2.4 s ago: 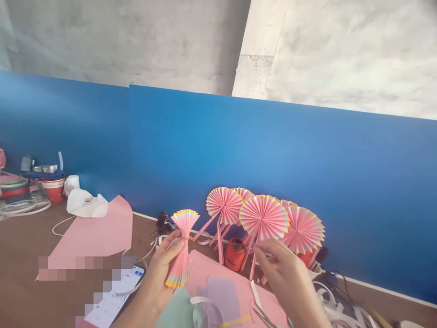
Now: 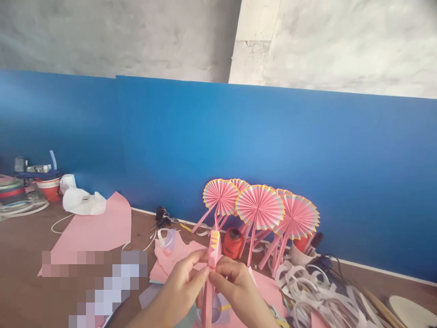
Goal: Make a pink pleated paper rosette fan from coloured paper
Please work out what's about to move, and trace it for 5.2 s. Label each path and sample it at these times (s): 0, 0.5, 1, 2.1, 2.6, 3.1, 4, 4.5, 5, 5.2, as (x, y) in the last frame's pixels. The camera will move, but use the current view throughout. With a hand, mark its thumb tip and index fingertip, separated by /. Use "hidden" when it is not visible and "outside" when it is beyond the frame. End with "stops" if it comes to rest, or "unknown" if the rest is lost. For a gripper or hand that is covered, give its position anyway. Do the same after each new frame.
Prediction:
pink pleated paper bundle: (211, 270) (208, 267) (210, 271) (203, 268) (204, 261) (204, 264) (203, 268) (223, 324) (213, 281) (211, 272)
thin red thread: (208, 266) (208, 265) (210, 269) (204, 266) (211, 263) (212, 270) (213, 280) (221, 293) (217, 281) (216, 276)
left hand: (211, 266)/(215, 259) (211, 263)/(205, 277) (213, 266)/(201, 281) (201, 263)/(196, 268) (205, 257)/(200, 267) (207, 259)/(197, 269) (197, 267)/(198, 274) (213, 313)/(219, 327) (200, 286)/(208, 294) (197, 273)/(203, 286)
right hand: (208, 270)/(219, 293) (209, 279)/(207, 284) (217, 271)/(211, 278) (205, 299)/(204, 289) (221, 264)/(221, 281) (226, 275)/(225, 294) (233, 289)/(228, 304) (226, 274)/(222, 290) (232, 277)/(226, 288) (234, 279)/(227, 288)

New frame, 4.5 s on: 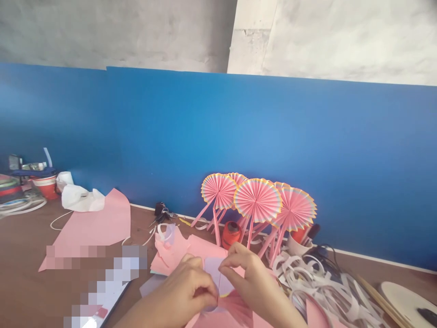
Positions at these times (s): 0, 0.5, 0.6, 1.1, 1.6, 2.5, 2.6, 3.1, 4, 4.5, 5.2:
pink pleated paper bundle: (222, 312) (212, 272) (210, 264) (202, 256) (226, 316) (198, 244) (204, 254) (223, 305) (197, 260) (225, 287) (232, 307)
thin red thread: (220, 283) (216, 272) (215, 267) (212, 265) (221, 278) (202, 257) (204, 261) (219, 276) (207, 256) (211, 270) (215, 289)
left hand: (212, 302)/(218, 315) (199, 277)/(207, 284) (197, 265)/(202, 276) (192, 260)/(197, 266) (206, 304)/(219, 322) (187, 248)/(193, 256) (191, 257)/(198, 267) (205, 292)/(214, 312) (197, 255)/(208, 253) (214, 280)/(215, 290) (210, 278)/(213, 292)
right hand: (224, 265)/(221, 281) (230, 268)/(224, 279) (232, 270)/(225, 278) (230, 268)/(225, 275) (224, 255)/(223, 263) (218, 265)/(210, 274) (219, 265)/(211, 275) (223, 257)/(220, 263) (221, 251)/(217, 261) (218, 277)/(214, 279) (222, 296)/(218, 295)

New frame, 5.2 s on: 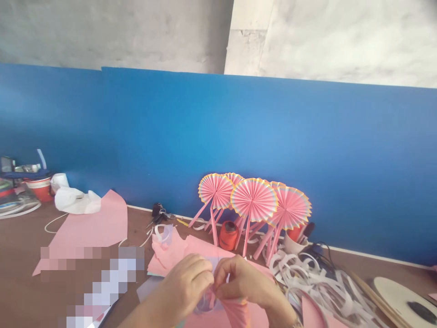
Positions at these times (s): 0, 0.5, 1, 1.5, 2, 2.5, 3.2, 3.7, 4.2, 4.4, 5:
pink pleated paper bundle: (229, 306) (223, 327) (218, 326) (220, 303) (219, 304) (217, 301) (212, 314) (219, 314) (220, 305) stops
thin red thread: (212, 289) (215, 294) (217, 298) (220, 303) (220, 297) (218, 292) hidden hidden (217, 286) (219, 284) (219, 290)
left hand: (207, 278)/(211, 292) (217, 298)/(218, 312) (210, 285)/(216, 294) (224, 307)/(217, 296) (213, 304)/(218, 308) (214, 288)/(214, 294) (210, 318)/(222, 293) (211, 301)/(224, 290) (217, 283)/(213, 293) (217, 283)/(217, 287) (222, 290)/(217, 299)
right hand: (219, 295)/(215, 294) (221, 317)/(220, 303) (216, 308)/(222, 313) (224, 287)/(226, 298) (222, 294)/(223, 297) (222, 290)/(222, 302) (214, 308)/(216, 311) (223, 302)/(211, 300) (229, 298)/(217, 292) (231, 297)/(219, 287) (229, 299)/(216, 289)

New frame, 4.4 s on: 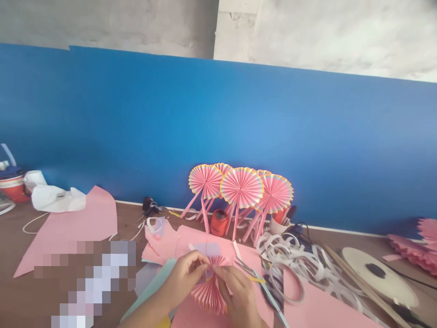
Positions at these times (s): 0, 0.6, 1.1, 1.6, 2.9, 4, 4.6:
pink pleated paper bundle: (211, 282) (211, 282) (208, 267) (205, 275) (204, 279) (212, 260) (204, 260)
left hand: (208, 265)/(208, 269) (213, 271)/(209, 278) (201, 259)/(196, 265) (206, 261)/(199, 275) (206, 281)/(206, 285) (214, 270)/(206, 276) (213, 265)/(206, 279)
right hand: (221, 276)/(210, 268) (219, 278)/(208, 271) (222, 266)/(216, 269) (213, 274)/(209, 276) (212, 274)/(213, 269) (220, 275)/(217, 278) (207, 272)/(205, 288)

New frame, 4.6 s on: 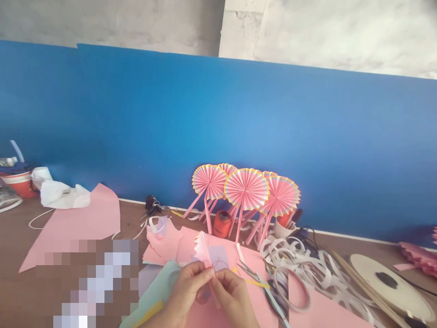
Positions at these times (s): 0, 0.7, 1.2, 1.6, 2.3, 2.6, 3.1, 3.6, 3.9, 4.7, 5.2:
pink pleated paper bundle: (207, 262) (213, 264) (214, 266) (214, 268) (213, 268) (219, 263) (221, 264) (222, 262) (212, 262) stops
thin red thread: (218, 265) (214, 263) (215, 265) (215, 268) (214, 267) (213, 271) (216, 274) (216, 270) (215, 262) (216, 265) (216, 267)
left hand: (215, 268)/(208, 281) (211, 262)/(211, 278) (214, 263)/(209, 282) (217, 267)/(214, 285) (215, 264)/(213, 282) (210, 275)/(210, 294) (206, 283)/(217, 282) (207, 279)/(216, 275) (214, 263)/(217, 268) (218, 268)/(222, 273) (215, 264)/(215, 278)
right hand: (210, 275)/(207, 291) (215, 272)/(211, 284) (211, 274)/(209, 284) (220, 272)/(217, 280) (222, 273)/(217, 277) (220, 276)/(216, 278) (221, 274)/(218, 279) (222, 275)/(219, 279) (222, 273)/(219, 271) (221, 274)/(219, 274) (221, 279)/(218, 281)

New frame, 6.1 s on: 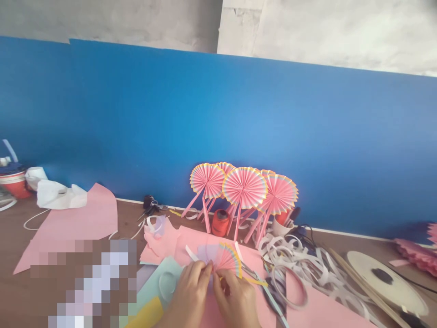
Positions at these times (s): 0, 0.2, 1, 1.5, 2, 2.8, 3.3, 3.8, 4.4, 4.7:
pink pleated paper bundle: (221, 263) (221, 265) (203, 257) (200, 254) (208, 264) (218, 259) (199, 261) (199, 258) (196, 252) (192, 249)
scissors with pale blue handles: (260, 281) (260, 281) (260, 281) (260, 281) (260, 281) (260, 281) (260, 280) (261, 283) (252, 253) (241, 266)
left hand: (199, 280)/(215, 264) (198, 280)/(215, 265) (205, 252)/(207, 262) (201, 250)/(202, 256) (211, 259)/(210, 267) (216, 274)/(216, 261) (205, 255)/(201, 254) (203, 262)/(197, 242) (202, 252)/(198, 254) (199, 246)/(196, 244)
right hand: (217, 274)/(215, 280) (219, 272)/(217, 281) (213, 279)/(212, 255) (226, 266)/(220, 270) (230, 264)/(225, 271) (218, 274)/(215, 278) (279, 280)/(267, 280) (277, 279)/(265, 277) (262, 263)/(247, 244) (235, 273)/(231, 263)

